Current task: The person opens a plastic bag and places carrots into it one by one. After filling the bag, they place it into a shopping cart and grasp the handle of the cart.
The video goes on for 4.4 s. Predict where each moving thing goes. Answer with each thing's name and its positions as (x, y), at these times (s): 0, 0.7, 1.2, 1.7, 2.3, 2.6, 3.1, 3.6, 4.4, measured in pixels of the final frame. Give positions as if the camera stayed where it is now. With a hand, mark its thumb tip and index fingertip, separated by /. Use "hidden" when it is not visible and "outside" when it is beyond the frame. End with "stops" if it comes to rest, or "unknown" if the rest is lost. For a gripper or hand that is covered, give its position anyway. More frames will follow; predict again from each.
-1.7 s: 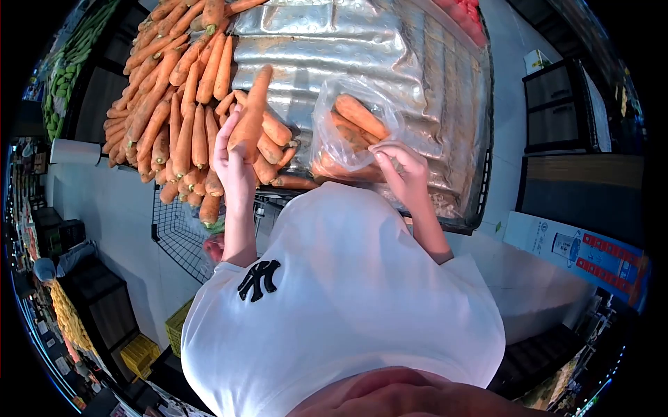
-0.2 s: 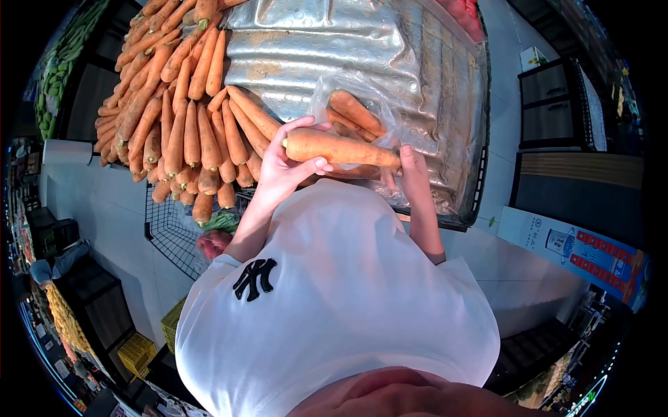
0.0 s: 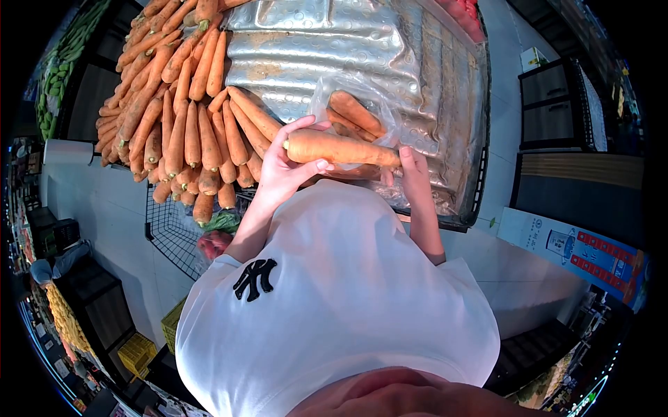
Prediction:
tapered orange carrot: (339, 149) (389, 141) (387, 120) (345, 119) (353, 123) stops
left hand: (325, 163)/(313, 118) (359, 156)/(348, 124) (349, 167)/(355, 159) (347, 159)/(347, 152) (298, 137)/(295, 134) (283, 135)/(276, 127) (272, 109)/(242, 92) (274, 108)/(238, 95) (233, 115)/(221, 101)
right hand: (404, 144)/(387, 165) (422, 150)/(433, 135) (394, 119)/(406, 105) (359, 132)/(358, 115) (375, 156)/(380, 149) (385, 147)/(387, 145) (386, 154)/(389, 154) (382, 160)/(385, 159) (380, 162)/(382, 162)

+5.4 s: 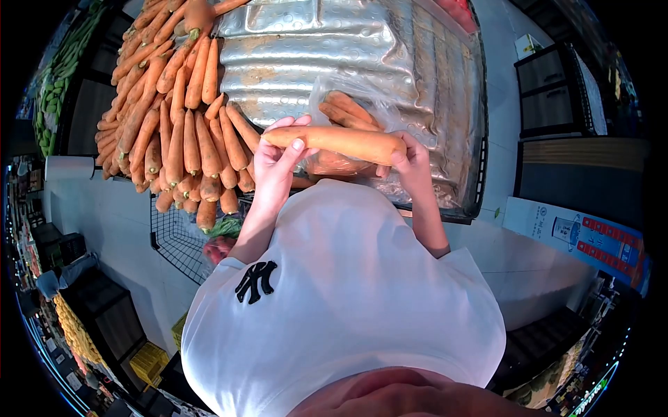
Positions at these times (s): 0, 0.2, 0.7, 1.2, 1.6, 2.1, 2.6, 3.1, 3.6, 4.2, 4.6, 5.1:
long orange carrot: (334, 143) (337, 145) (402, 128) (381, 115) hidden hidden hidden hidden hidden hidden hidden hidden
long orange carrot: (175, 148) (175, 148) (175, 148) (175, 148) (175, 148) (175, 148) (175, 148) (173, 143) (264, 127) (335, 146) (336, 146) (342, 151)
left hand: (297, 141)/(291, 119) (309, 145)/(302, 122) (334, 156)/(335, 125) (336, 139)/(338, 133) (323, 129)/(320, 123) (306, 140)/(303, 132) (210, 133)/(196, 126) (169, 159)/(164, 162) (300, 150)/(296, 112) (306, 149)/(301, 125) (297, 144)/(291, 123) (321, 158)/(307, 128)
right hand: (388, 152)/(381, 141) (404, 145)/(383, 147) (458, 125)/(451, 113) (380, 106)/(391, 81) (348, 129)/(347, 126) (388, 152)/(394, 152) (399, 143)/(402, 155) (395, 145)/(397, 160) (354, 160)/(362, 140) (372, 167)/(386, 136) (380, 168)/(390, 135) (413, 147)/(389, 144)

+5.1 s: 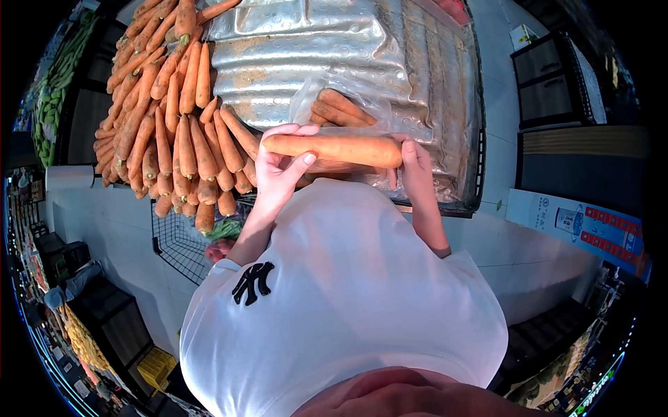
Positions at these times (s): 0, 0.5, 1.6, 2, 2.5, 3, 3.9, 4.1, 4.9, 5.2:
long orange carrot: (332, 148) (346, 141) (319, 109) (318, 111) (319, 117) (326, 121) (326, 121) hidden hidden hidden
orange carrot: (187, 148) (187, 148) (187, 148) (187, 148) (187, 148) (187, 148) (181, 128) (253, 126) (321, 140) (331, 145)
left hand: (312, 157)/(296, 127) (321, 156)/(305, 124) (326, 151)/(329, 144) (317, 147)/(318, 138) (321, 148)/(323, 141) (218, 133)/(200, 124) (188, 133)/(163, 119) (241, 137)/(223, 108) (300, 147)/(281, 115) (308, 151)/(290, 118)
right hand: (405, 141)/(381, 140) (396, 148)/(400, 124) (326, 114)/(313, 87) (322, 126)/(308, 102) (320, 126)/(307, 106) (346, 136)/(342, 121) (373, 152)/(369, 148) (354, 158)/(353, 131) (366, 163)/(373, 129) (388, 147)/(376, 130)

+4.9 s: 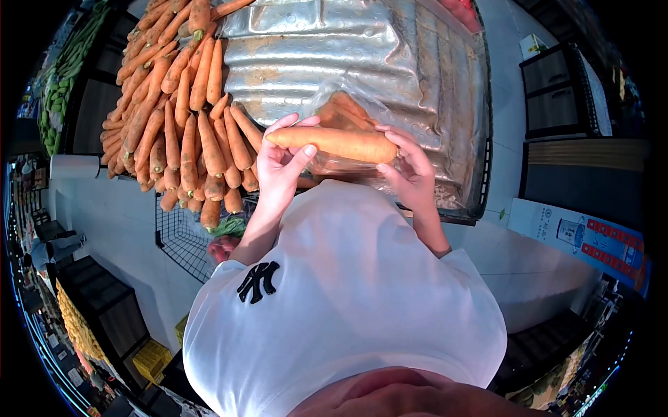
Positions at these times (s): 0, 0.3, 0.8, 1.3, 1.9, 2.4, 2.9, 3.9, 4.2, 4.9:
orange carrot: (333, 143) (342, 148) (350, 138) (340, 101) (365, 119) (350, 123) (350, 123) hidden hidden hidden
clear plastic bag of carrots: (350, 132) (350, 132) (350, 132) (354, 132) (360, 137) (353, 137) (332, 170) (283, 195) (302, 206) (335, 185)
black wire shopping cart: (208, 231) (208, 231) (208, 231) (208, 231) (208, 231) (208, 231) (208, 231) (208, 231) (208, 231) (224, 250)
left hand: (312, 149)/(295, 115) (320, 153)/(304, 119) (322, 140)/(318, 117) (323, 95)/(318, 85) (351, 109)/(342, 91) (323, 150)/(314, 146) (351, 204)/(324, 203) (331, 145)/(321, 146) (325, 162)/(315, 160) (267, 329)/(262, 331)
right hand: (376, 167)/(385, 134) (399, 152)/(387, 136) (418, 135)/(399, 134) (389, 126)/(396, 142) (403, 117)/(406, 137) (405, 109)/(404, 127) (360, 139)/(388, 129) (337, 192)/(360, 135) (338, 164)/(346, 135) (335, 147)/(357, 142)

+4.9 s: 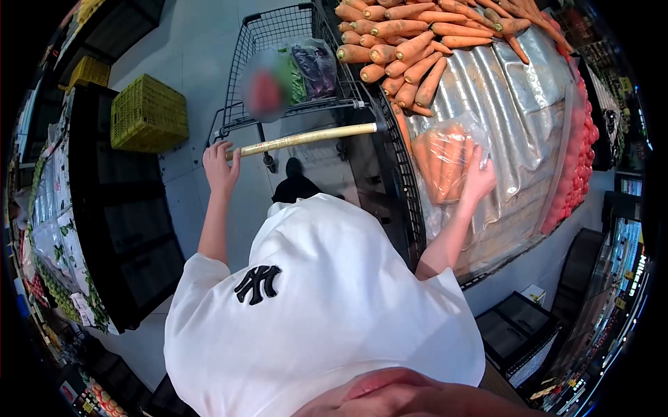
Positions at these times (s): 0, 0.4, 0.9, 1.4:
clear plastic bag of carrots: (447, 158) (435, 162) (397, 160) (238, 84)
black wire shopping cart: (290, 81) (280, 75) (277, 77) (270, 75)
right hand: (478, 148)/(479, 164) (463, 146)/(462, 158) (463, 116)/(459, 148) outside/(266, 19)

